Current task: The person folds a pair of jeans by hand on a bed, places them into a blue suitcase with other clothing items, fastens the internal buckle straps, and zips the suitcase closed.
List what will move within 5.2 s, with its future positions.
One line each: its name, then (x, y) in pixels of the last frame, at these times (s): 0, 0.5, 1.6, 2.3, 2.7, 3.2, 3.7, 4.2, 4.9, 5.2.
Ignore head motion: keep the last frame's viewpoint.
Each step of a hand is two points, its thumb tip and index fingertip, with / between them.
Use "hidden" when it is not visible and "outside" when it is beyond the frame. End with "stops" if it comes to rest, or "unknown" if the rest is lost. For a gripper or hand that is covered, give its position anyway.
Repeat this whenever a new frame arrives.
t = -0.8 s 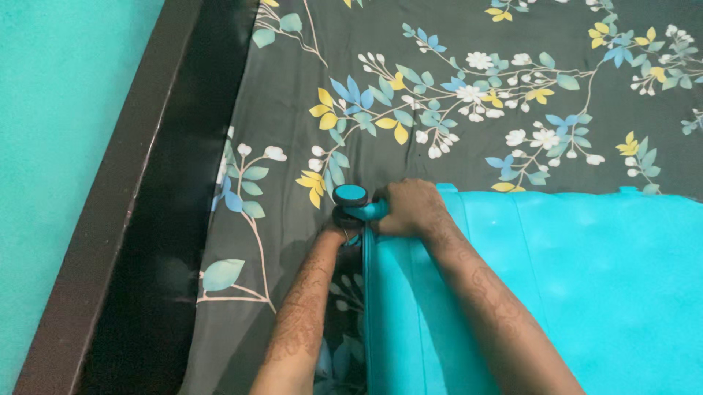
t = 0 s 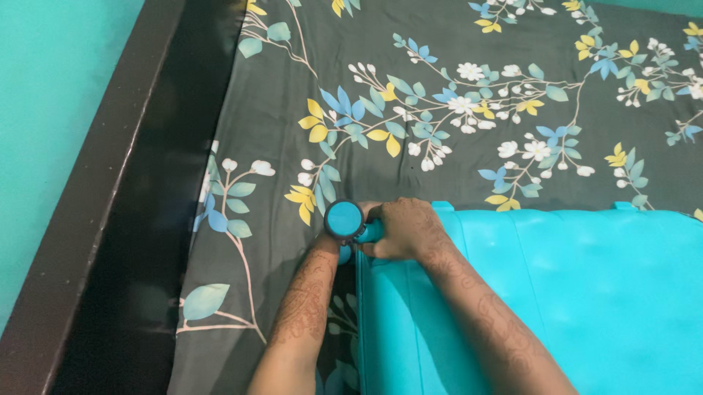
turquoise hard-shell suitcase: (533, 325) (531, 326) (531, 328) (529, 328) (526, 328) (527, 328) (529, 316) (531, 315) (531, 308) (531, 306)
left hand: (374, 217)/(381, 205) (380, 222)/(388, 215) (365, 226)/(367, 215) (349, 222)/(345, 208) (342, 222)/(340, 213) (340, 237)/(339, 229) (336, 228)/(337, 225) (339, 258)/(343, 244) (338, 254)/(341, 252) (338, 250)/(340, 250)
right hand: (364, 252)/(369, 222) (370, 255)/(375, 215) (371, 252)/(369, 220) (373, 252)/(368, 220) (372, 250)/(367, 218) (368, 248)/(364, 219) (369, 239)/(363, 218) (369, 238)/(364, 221) (364, 276)/(380, 198) (365, 275)/(382, 201)

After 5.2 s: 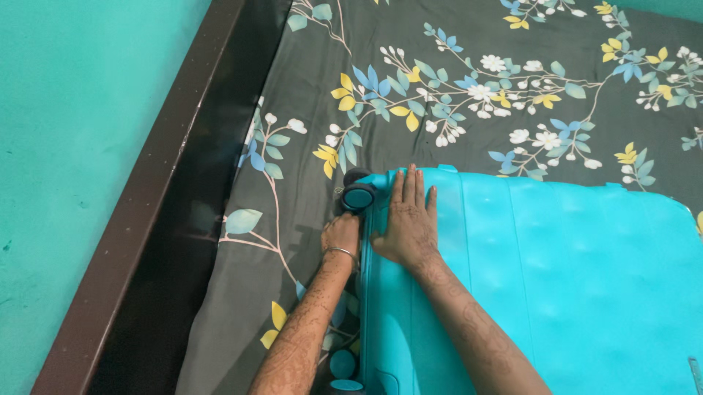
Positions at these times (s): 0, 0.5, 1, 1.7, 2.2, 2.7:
left hand: (354, 221)/(355, 222) (349, 221)/(351, 224) (351, 221)/(352, 226) (349, 228)/(351, 229) (349, 233)/(352, 235) (348, 242)/(348, 245)
right hand: (377, 237)/(405, 171) (376, 237)/(404, 171) (378, 234)/(405, 169) (378, 227)/(405, 163) (381, 225)/(408, 161) (381, 221)/(407, 157)

